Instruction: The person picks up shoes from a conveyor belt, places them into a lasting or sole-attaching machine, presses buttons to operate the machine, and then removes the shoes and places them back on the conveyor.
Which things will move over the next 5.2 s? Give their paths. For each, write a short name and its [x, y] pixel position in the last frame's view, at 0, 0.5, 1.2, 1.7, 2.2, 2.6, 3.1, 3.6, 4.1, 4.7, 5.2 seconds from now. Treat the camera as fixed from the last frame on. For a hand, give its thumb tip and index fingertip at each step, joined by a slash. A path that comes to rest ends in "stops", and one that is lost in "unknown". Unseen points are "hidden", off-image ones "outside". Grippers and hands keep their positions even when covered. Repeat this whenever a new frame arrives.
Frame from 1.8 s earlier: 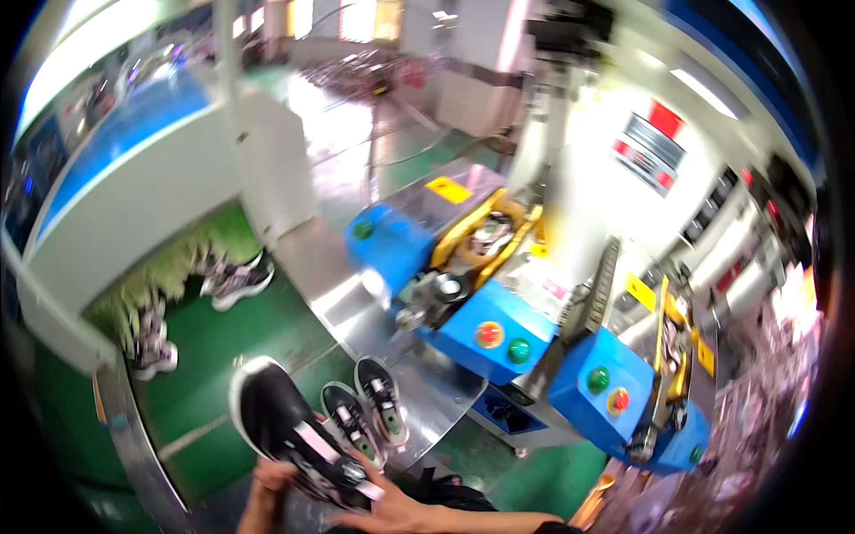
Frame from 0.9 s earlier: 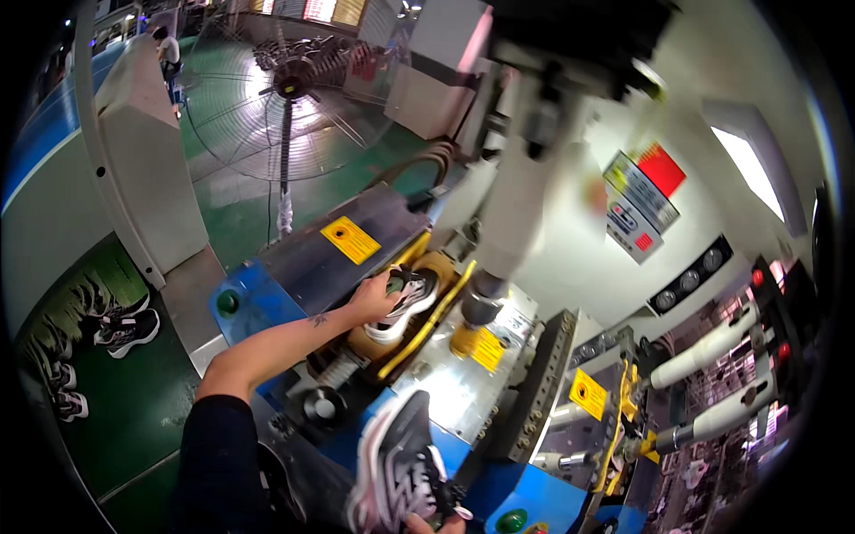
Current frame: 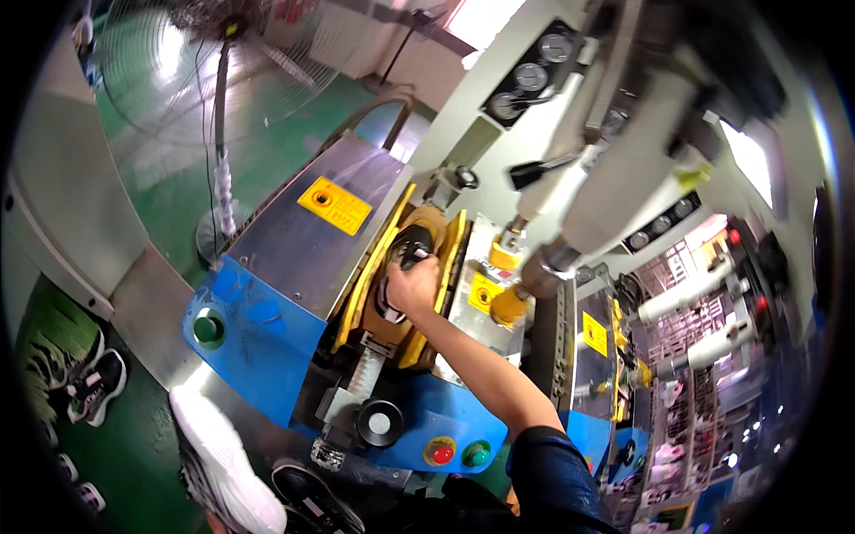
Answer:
black and pink sneaker: [405, 267] [446, 261] stops
black and pink sneaker: [224, 467] [293, 475] outside outside outside outside outside hidden hidden hidden hidden
black and pink sneaker: [292, 509] [292, 509] [292, 509] [312, 499] outside hidden hidden hidden hidden hidden hidden
left hand: [231, 520]/[214, 505] outside/[271, 518] outside unknown
right hand: [396, 264]/[424, 263] [463, 464]/[481, 425] outside [311, 529]/[318, 505] outside unknown

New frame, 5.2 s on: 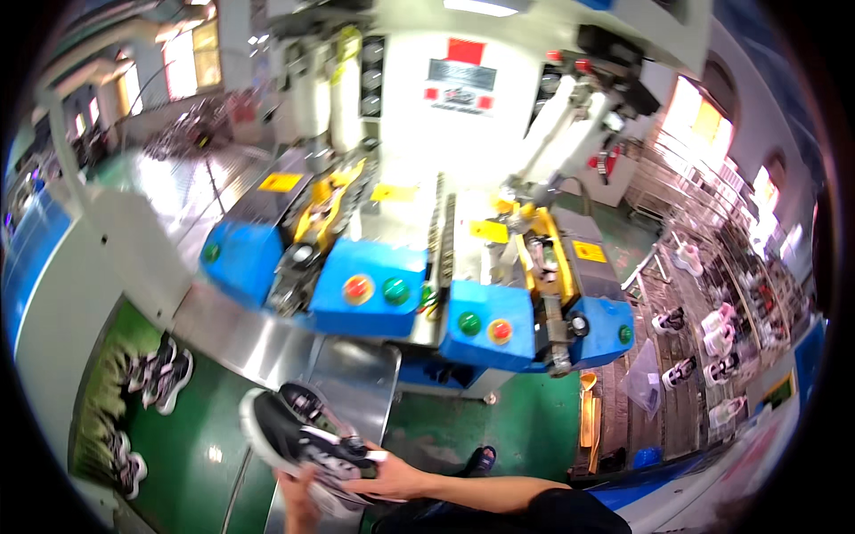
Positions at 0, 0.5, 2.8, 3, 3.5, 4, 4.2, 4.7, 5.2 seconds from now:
black and pink sneaker: [314, 451] [606, 343] [546, 244] [546, 244] hidden hidden hidden hidden hidden
black and pink sneaker: [541, 256] [541, 256] [390, 440] [346, 487] [294, 440] [299, 464] stops
black and pink sneaker: [170, 382] [170, 382] [170, 382] [170, 382] [170, 382] [167, 382] [173, 410] [207, 495] [395, 460]
left hand: [314, 473]/[289, 442] [541, 313]/[519, 293] [370, 468]/[347, 455] [344, 509]/[314, 500] [309, 449]/[287, 441] [213, 521]/[198, 518] [207, 519]/[192, 516] [194, 488]/[228, 482] [345, 449]/[341, 432]
right hand: [348, 489]/[337, 445] [618, 379]/[611, 368] [414, 385]/[409, 369] [403, 453]/[394, 447] [341, 432]/[337, 419] [183, 384]/[165, 368] [188, 407]/[180, 391] [253, 520]/[207, 504] [415, 480]/[415, 462]

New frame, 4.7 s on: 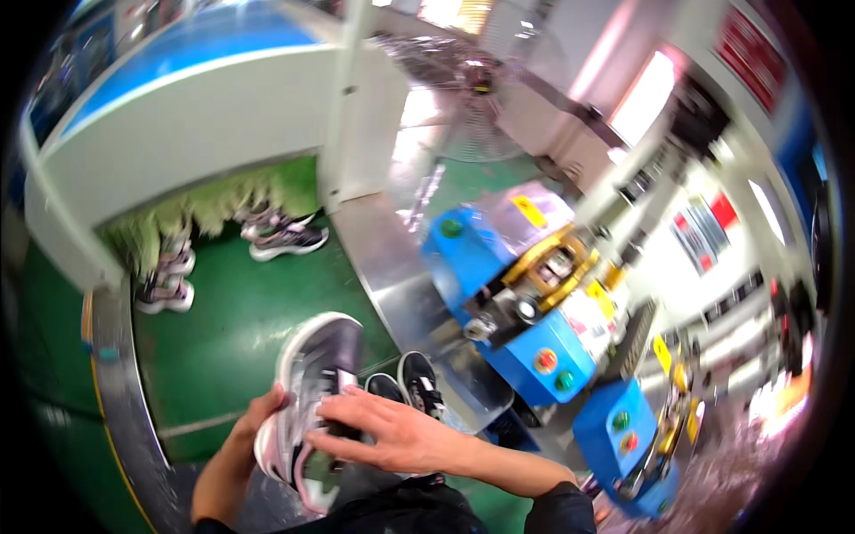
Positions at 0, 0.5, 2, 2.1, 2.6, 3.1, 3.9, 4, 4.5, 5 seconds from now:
black and pink sneaker: [553, 268] [553, 268] [350, 335] [391, 317] [454, 355] [522, 477] [319, 469] [337, 467] outside hidden
black and pink sneaker: [383, 390] [383, 390] [383, 390] [383, 390] [383, 390] [383, 390] [379, 436] [399, 461] hidden hidden
black and pink sneaker: [313, 407] [538, 445] [561, 261] [576, 260] [600, 267] [643, 279] hidden hidden hidden hidden
left hand: [274, 384]/[309, 393] [468, 417]/[464, 400] [321, 371]/[318, 361] [355, 362]/[348, 337] [412, 395]/[400, 363] [541, 504]/[527, 453] [268, 420]/[293, 418] [291, 412]/[311, 410] outside outside
right hand: [360, 452]/[332, 423] [517, 465]/[518, 452] [566, 271]/[570, 274] [571, 271]/[575, 271] [541, 412]/[565, 377] [514, 489]/[480, 478] [387, 441]/[415, 431] [403, 471]/[427, 463] unknown

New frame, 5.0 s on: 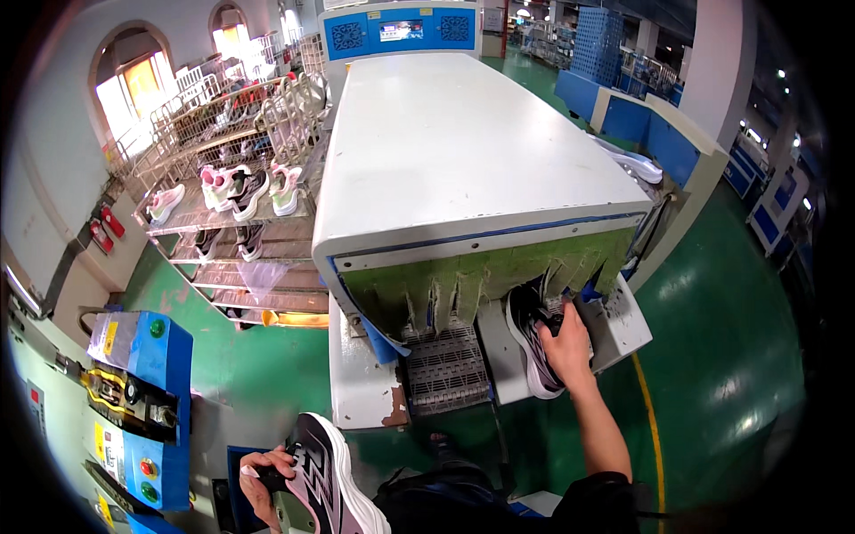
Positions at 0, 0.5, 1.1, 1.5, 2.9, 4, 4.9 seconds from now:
black and pink sneaker: [325, 481] [292, 524] [277, 525] [313, 496] hidden hidden hidden
left hand: [245, 481]/[267, 460] [234, 530]/[246, 512] [229, 494]/[245, 489] [311, 502]/[314, 490] outside outside outside
right hand: [543, 327]/[566, 301] [477, 348]/[486, 322] outside/[266, 522] [368, 530]/[347, 502] [353, 481]/[342, 471] [209, 491]/[203, 483] [186, 487]/[186, 482]

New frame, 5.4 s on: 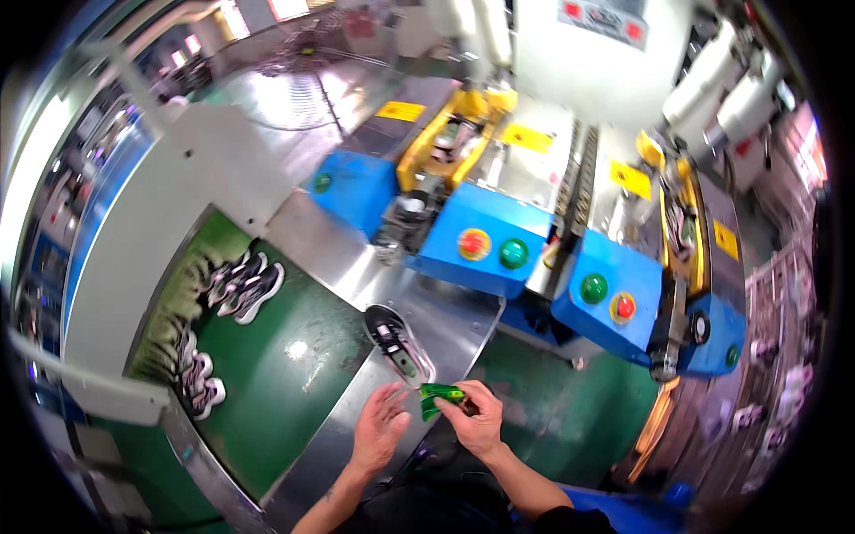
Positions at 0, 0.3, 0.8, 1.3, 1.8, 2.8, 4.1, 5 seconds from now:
green foil packet: [441, 398] [338, 440] outside hidden hidden hidden hidden outside
left hand: [404, 413]/[393, 389] [337, 447]/[344, 435] outside unknown
right hand: [441, 401]/[450, 391] [354, 449]/[346, 428] [261, 526]/[248, 533] unknown

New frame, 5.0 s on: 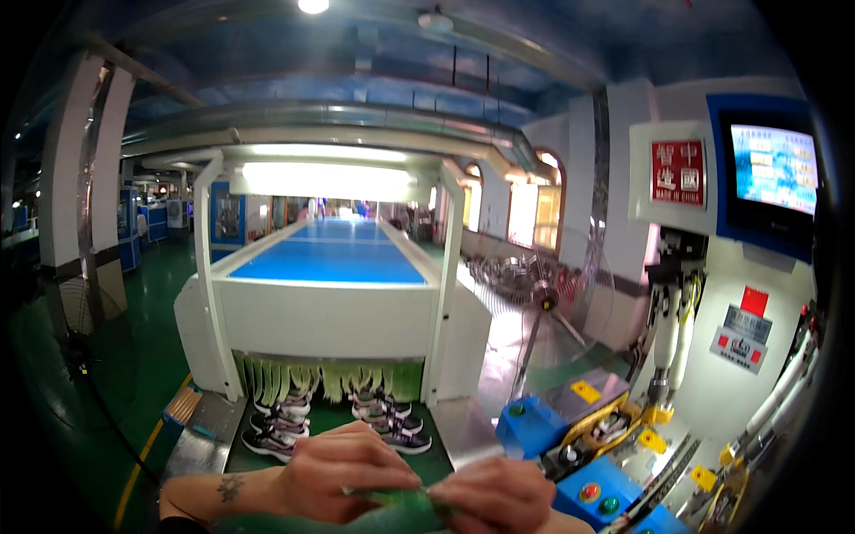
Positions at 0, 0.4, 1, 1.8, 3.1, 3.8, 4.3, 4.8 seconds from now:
black and pink sneaker: [269, 445] [269, 445] [269, 445] [269, 445] [269, 445] [451, 519] outside hidden
green foil packet: [398, 513] outside outside hidden hidden hidden hidden hidden
left hand: [398, 489]/[414, 479] [411, 519]/outside outside outside [289, 531]/[288, 525] [357, 517]/[350, 495] outside [714, 513]/[710, 493]
right hand: [442, 500]/[437, 494] [447, 531]/[437, 533] outside outside [285, 454]/[293, 439] outside outside unknown

